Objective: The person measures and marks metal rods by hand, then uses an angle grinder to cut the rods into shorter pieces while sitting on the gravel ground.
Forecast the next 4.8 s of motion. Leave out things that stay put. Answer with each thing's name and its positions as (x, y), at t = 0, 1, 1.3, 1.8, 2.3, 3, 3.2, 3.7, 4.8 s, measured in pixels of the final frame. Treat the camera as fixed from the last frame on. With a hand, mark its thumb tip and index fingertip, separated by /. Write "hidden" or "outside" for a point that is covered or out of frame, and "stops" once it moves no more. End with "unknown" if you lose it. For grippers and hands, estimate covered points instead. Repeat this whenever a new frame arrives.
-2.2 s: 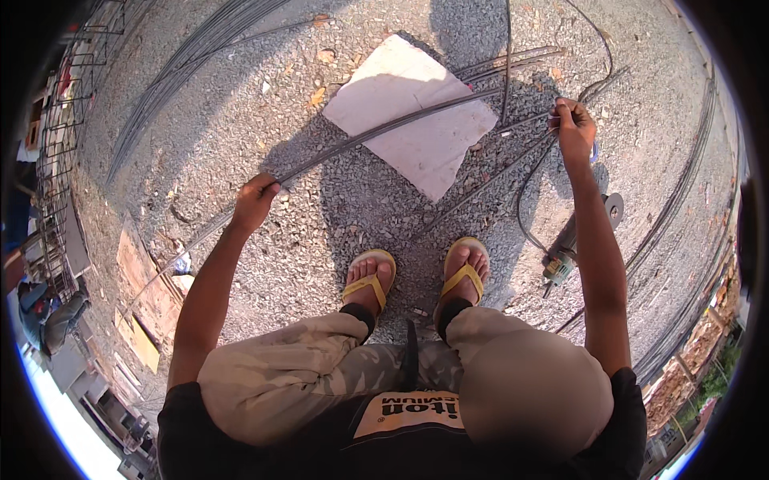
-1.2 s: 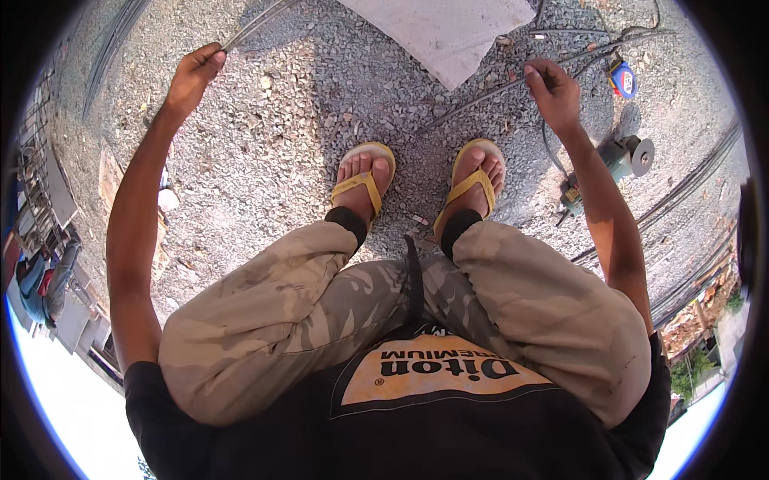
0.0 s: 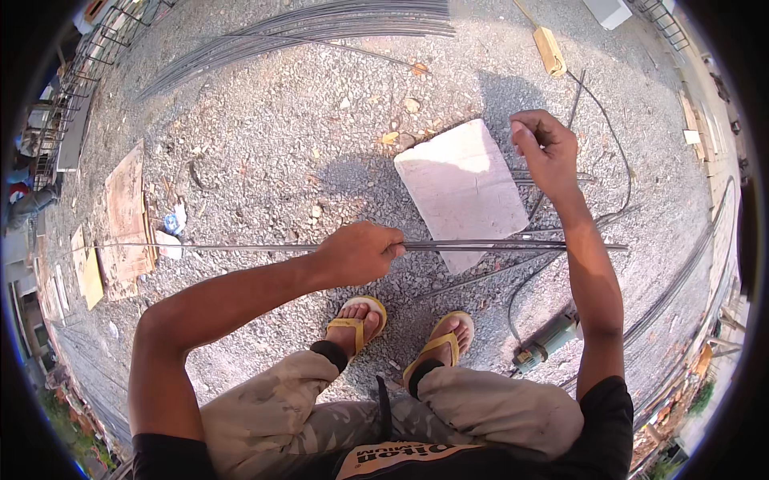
long thin metal rods: (312, 247) (285, 220) (313, 201) (323, 189) (293, 212) (297, 198) (281, 200) (315, 207) (325, 203)
left hand: (400, 249)/(391, 250) (481, 213)/(475, 213) (520, 197)/(513, 198) (532, 193)/(522, 194) (489, 197)/(493, 195) (532, 197)/(528, 196) (538, 193)/(536, 193) (543, 197)/(546, 198) (540, 200)/(540, 200)
right hand: (518, 126)/(515, 122) (421, 87)/(424, 81) (582, 127)/(580, 115) (499, 258)/(506, 246) (427, 315)/(426, 294) (376, 266)/(379, 257) (379, 238)/(381, 234) (362, 219)/(369, 212) (337, 204)/(348, 199)

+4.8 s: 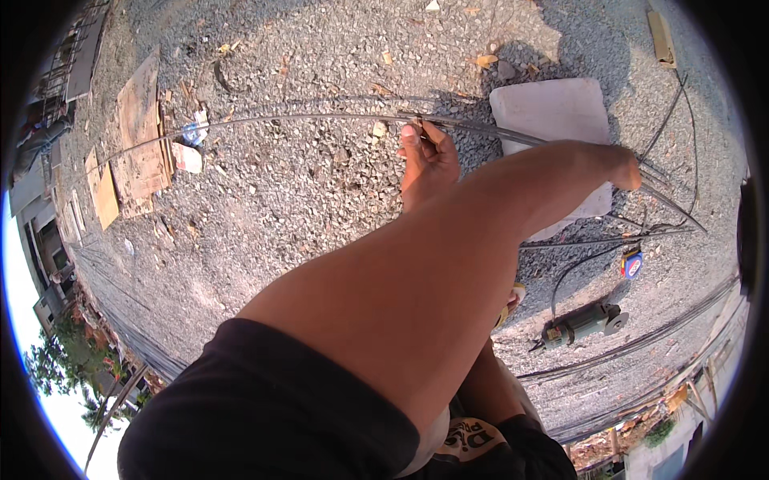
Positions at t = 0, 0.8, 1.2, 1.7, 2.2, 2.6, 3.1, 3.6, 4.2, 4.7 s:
long thin metal rods: (379, 116) (377, 118) (371, 118) (371, 119) (369, 117) (375, 117) (376, 120) (584, 154) (574, 214) (574, 214)
short metal rod: (535, 140) (538, 143) (537, 142) (535, 138) (536, 138) (539, 139) (533, 140) (633, 174) (645, 200) (606, 111)
left hand: (617, 179)/(616, 178) (622, 183)/(620, 183) (623, 178)/(620, 177) (621, 178)/(617, 177) (619, 178)/(617, 177) (626, 179)/(622, 179) (609, 178)/(606, 177) (627, 173)/(622, 164) (598, 216)/(607, 201) (586, 125)/(581, 139)
right hand: (409, 130)/(420, 124) (409, 153)/(418, 158) (402, 132)/(408, 132) (401, 147)/(404, 155) (404, 136)/(403, 143) (406, 130)/(408, 133) (407, 206)/(415, 191) (629, 248)/(627, 236) (687, 195)/(673, 178) (631, 207)/(620, 209)

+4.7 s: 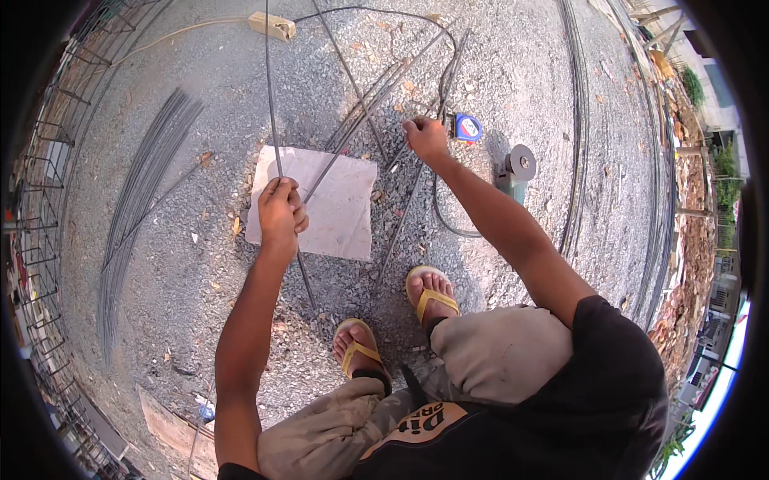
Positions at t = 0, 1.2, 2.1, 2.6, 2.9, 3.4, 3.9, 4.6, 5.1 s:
short metal rod: (278, 156) (309, 158) (320, 161) (324, 174) (322, 171) (306, 163) (234, 194) (153, 256) (138, 235)
short metal rod: (418, 178) (372, 135) (324, 162) (326, 175) (321, 175) (306, 165) (232, 197) (151, 255) (136, 232)
left hand: (285, 179)/(294, 188) (307, 194)/(319, 198) (319, 191)/(329, 196) (322, 190)/(330, 193) (320, 191)/(330, 193) (308, 199)/(315, 200) (253, 231)/(259, 229) (164, 240)/(168, 241) (146, 218)/(153, 215)
right hand: (406, 119)/(409, 130) (381, 103)/(378, 114) (312, 131)/(318, 136) (312, 127)/(321, 133) (310, 128)/(322, 139) (306, 143)/(312, 147) (360, 145)/(357, 144) (390, 149)/(386, 146) (397, 157)/(395, 155)

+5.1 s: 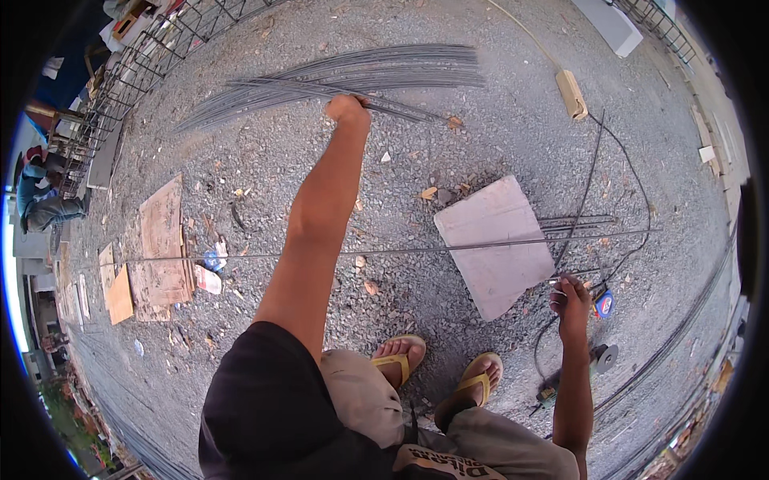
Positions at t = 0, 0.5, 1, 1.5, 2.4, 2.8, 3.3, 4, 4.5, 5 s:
long thin metal rods: (379, 252) (379, 252) (379, 252) (379, 252) (422, 244) (429, 258) (447, 260) (455, 263) stops
short metal rod: (330, 94) (347, 90) stops
short metal rod: (333, 90) (350, 88) stops
teal angle grinder: (586, 366) (586, 366) (586, 366) (573, 376) (577, 374) (588, 356) (574, 349) (547, 347) (551, 347) (558, 347)
left hand: (355, 93)/(359, 98) (357, 171)/(358, 171) (275, 252)/(274, 245) (277, 261)/(271, 251) (286, 261)/(286, 264) (374, 262)/(368, 263) (435, 262)/(424, 262) (479, 385)/(488, 369) (486, 392)/(488, 371) (496, 389)/(500, 366)
right hand: (566, 281)/(563, 277) (565, 292)/(563, 287) (603, 370)/(607, 370) (584, 377)/(584, 379) (580, 363)/(579, 365) (588, 348)/(581, 342) (576, 341)/(561, 325) (546, 341)/(535, 321) (545, 342)/(531, 329) (563, 339)/(553, 323)

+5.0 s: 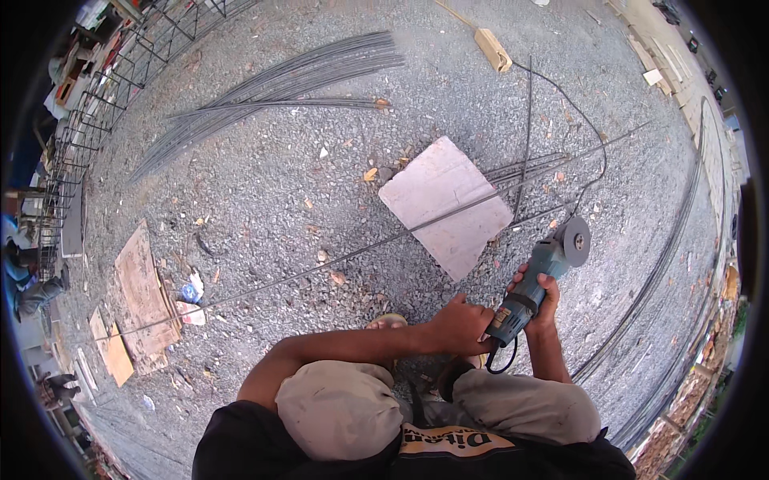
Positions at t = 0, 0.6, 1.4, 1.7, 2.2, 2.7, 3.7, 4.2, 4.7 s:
long thin metal rods: (367, 248) (367, 248) (386, 235) stops
teal angle grinder: (535, 282) (532, 283) (561, 232) (555, 225) (552, 217) stops
left hand: (491, 345)/(488, 321) (466, 328)/(464, 307) (363, 247)/(361, 254) (364, 250)/(361, 260) (364, 251)/(361, 259) (364, 250)/(360, 260) (365, 250)/(360, 259) (366, 250)/(361, 254) (366, 249)/(362, 253)
right hand: (542, 277)/(528, 265) (538, 277)/(525, 271) (553, 239)/(564, 223) (545, 231)/(558, 214) (541, 220)/(555, 208) stops

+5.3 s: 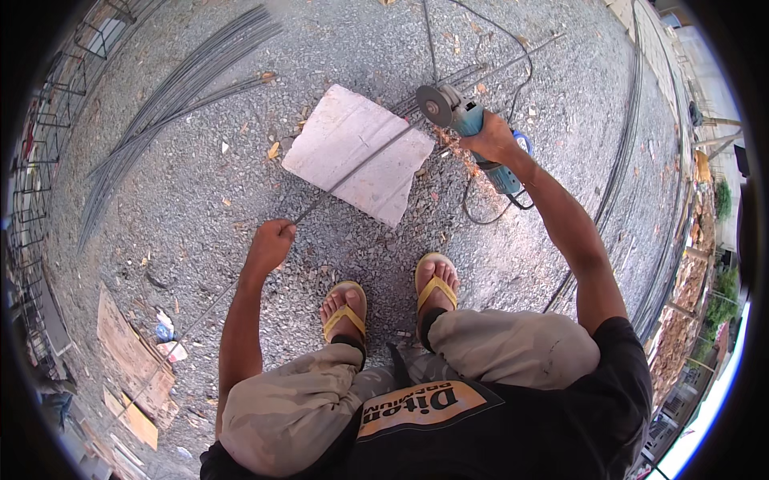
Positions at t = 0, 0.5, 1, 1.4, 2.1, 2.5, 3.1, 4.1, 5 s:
teal angle grinder: (476, 133) (478, 135) (478, 136) (480, 138) (483, 142) (486, 139) (489, 149) (466, 216) (521, 228)
left hand: (292, 228)/(291, 233) (292, 228)/(290, 236) (292, 228)/(289, 236) (293, 227)/(290, 237) (293, 228)/(289, 240) (300, 226)/(296, 235) (298, 227)/(296, 232) (426, 289)/(423, 269) (344, 229)/(338, 219)
right hand: (462, 143)/(475, 122) (465, 144)/(478, 125) (465, 146)/(478, 126) (466, 147)/(480, 128) (472, 153)/(485, 134) (473, 148)/(486, 127) (477, 157)/(491, 139) (471, 201)/(452, 200) (530, 217)/(509, 215)

